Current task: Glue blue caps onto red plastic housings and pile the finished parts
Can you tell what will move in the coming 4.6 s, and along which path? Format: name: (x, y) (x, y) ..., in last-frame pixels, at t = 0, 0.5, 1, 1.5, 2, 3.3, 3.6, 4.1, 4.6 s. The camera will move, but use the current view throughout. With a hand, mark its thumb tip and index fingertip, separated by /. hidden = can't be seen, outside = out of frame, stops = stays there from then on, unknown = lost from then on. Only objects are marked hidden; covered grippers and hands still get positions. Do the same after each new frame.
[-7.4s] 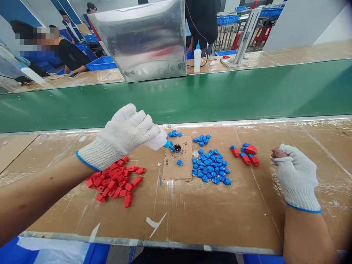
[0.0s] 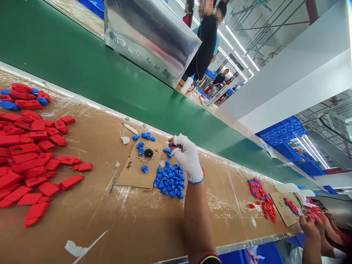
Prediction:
red plastic housing: hidden hidden hidden (115, 129) (109, 132) stops
blue plastic cap: hidden hidden (162, 138) (155, 148) (151, 153) stops
right hand: (172, 148)/(170, 148) (172, 152)/(170, 154) (166, 142)/(161, 144) (161, 152)/(158, 150) (158, 156)/(153, 153) (158, 151)/(153, 146) stops

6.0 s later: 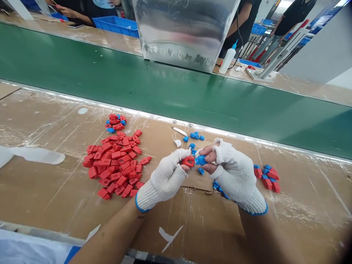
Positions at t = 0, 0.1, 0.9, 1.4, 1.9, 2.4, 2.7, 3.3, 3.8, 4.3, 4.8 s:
red plastic housing: (188, 161) (189, 164) (190, 166) (198, 173) hidden hidden hidden hidden hidden hidden hidden
blue plastic cap: (201, 160) (198, 160) (196, 165) (203, 171) hidden hidden hidden hidden hidden hidden hidden
red plastic housing: hidden hidden hidden hidden hidden (163, 147) (181, 153) (181, 166) (173, 145) stops
blue plastic cap: hidden hidden hidden hidden hidden hidden (242, 157) (196, 164) (205, 154) stops
left hand: (190, 165)/(190, 169) (189, 167)/(192, 168) (194, 165)/(195, 173) (204, 173)/(204, 184) unknown
right hand: (201, 160)/(201, 165) (201, 159)/(200, 167) (203, 167)/(202, 177) (211, 178)/(201, 174) (283, 156)/(279, 157) (256, 166)/(249, 166) (244, 164)/(236, 160) (197, 165)/(199, 170) (211, 157)/(203, 154) (211, 154)/(206, 151) (213, 155)/(204, 150)

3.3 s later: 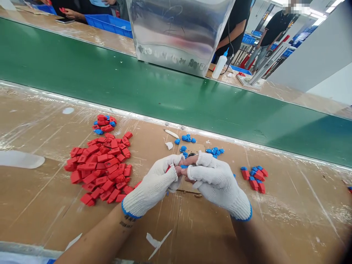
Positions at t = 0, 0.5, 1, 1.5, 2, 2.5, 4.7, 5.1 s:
red plastic housing: (169, 169) (162, 148) (161, 146) (162, 148) (171, 156) (177, 165) hidden hidden
blue plastic cap: (184, 167) (195, 156) (197, 156) (195, 156) (203, 152) (188, 163) hidden hidden
left hand: (187, 165)/(183, 174) (168, 149)/(167, 147) (165, 146)/(161, 149) (163, 145)/(161, 145) (174, 154)/(167, 152) (179, 162)/(176, 160) (154, 167)/(163, 161) (168, 165)/(168, 157)
right hand: (185, 168)/(187, 174) (201, 159)/(193, 157) (201, 157)/(196, 154) (203, 158)/(194, 153) (204, 153)/(209, 152) (190, 164)/(200, 167) (243, 178)/(237, 176) (239, 173)/(236, 171)

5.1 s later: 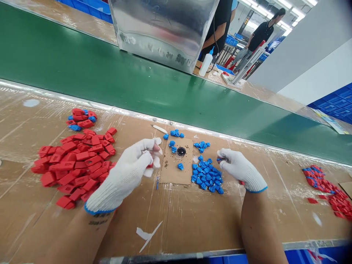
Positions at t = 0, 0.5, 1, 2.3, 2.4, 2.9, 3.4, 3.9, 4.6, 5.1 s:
red plastic housing: (150, 164) (150, 157) (150, 151) (150, 140) stops
blue plastic cap: (219, 159) (204, 155) (185, 150) (184, 148) (184, 149) (185, 149) (195, 142) (201, 140) (185, 148) (183, 149)
left hand: (157, 158)/(157, 151) (177, 169)/(169, 178) (156, 149)/(151, 143) (152, 137)/(149, 141) (152, 138)/(150, 141) (152, 138)/(150, 141) (154, 138)/(152, 142) stops

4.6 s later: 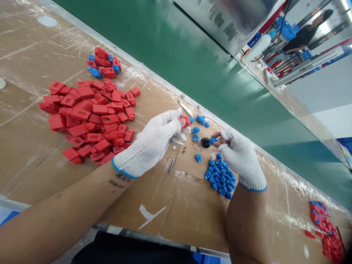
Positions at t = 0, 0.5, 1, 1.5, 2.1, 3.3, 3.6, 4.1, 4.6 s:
red plastic housing: (185, 121) (185, 121) (184, 120) (191, 142) hidden hidden (198, 144) (204, 149) (209, 161)
blue plastic cap: (213, 141) (209, 141) (223, 136) (209, 134) (212, 134) (223, 132) (264, 147) (251, 160) (237, 166)
left hand: (190, 121)/(186, 123) (193, 120)/(186, 123) (187, 118)/(184, 122) (190, 143)/(193, 147) (182, 162)/(186, 168) (181, 160)/(186, 167) (202, 148)/(200, 144) (211, 153)/(201, 142) (218, 166)/(200, 155)
right hand: (220, 147)/(225, 147) (217, 145)/(222, 148) (224, 140)/(234, 142) (213, 139)/(215, 141) (215, 139)/(219, 141) (226, 138)/(231, 141) (265, 151)/(280, 164) (255, 164)/(268, 175) (242, 173)/(248, 181)

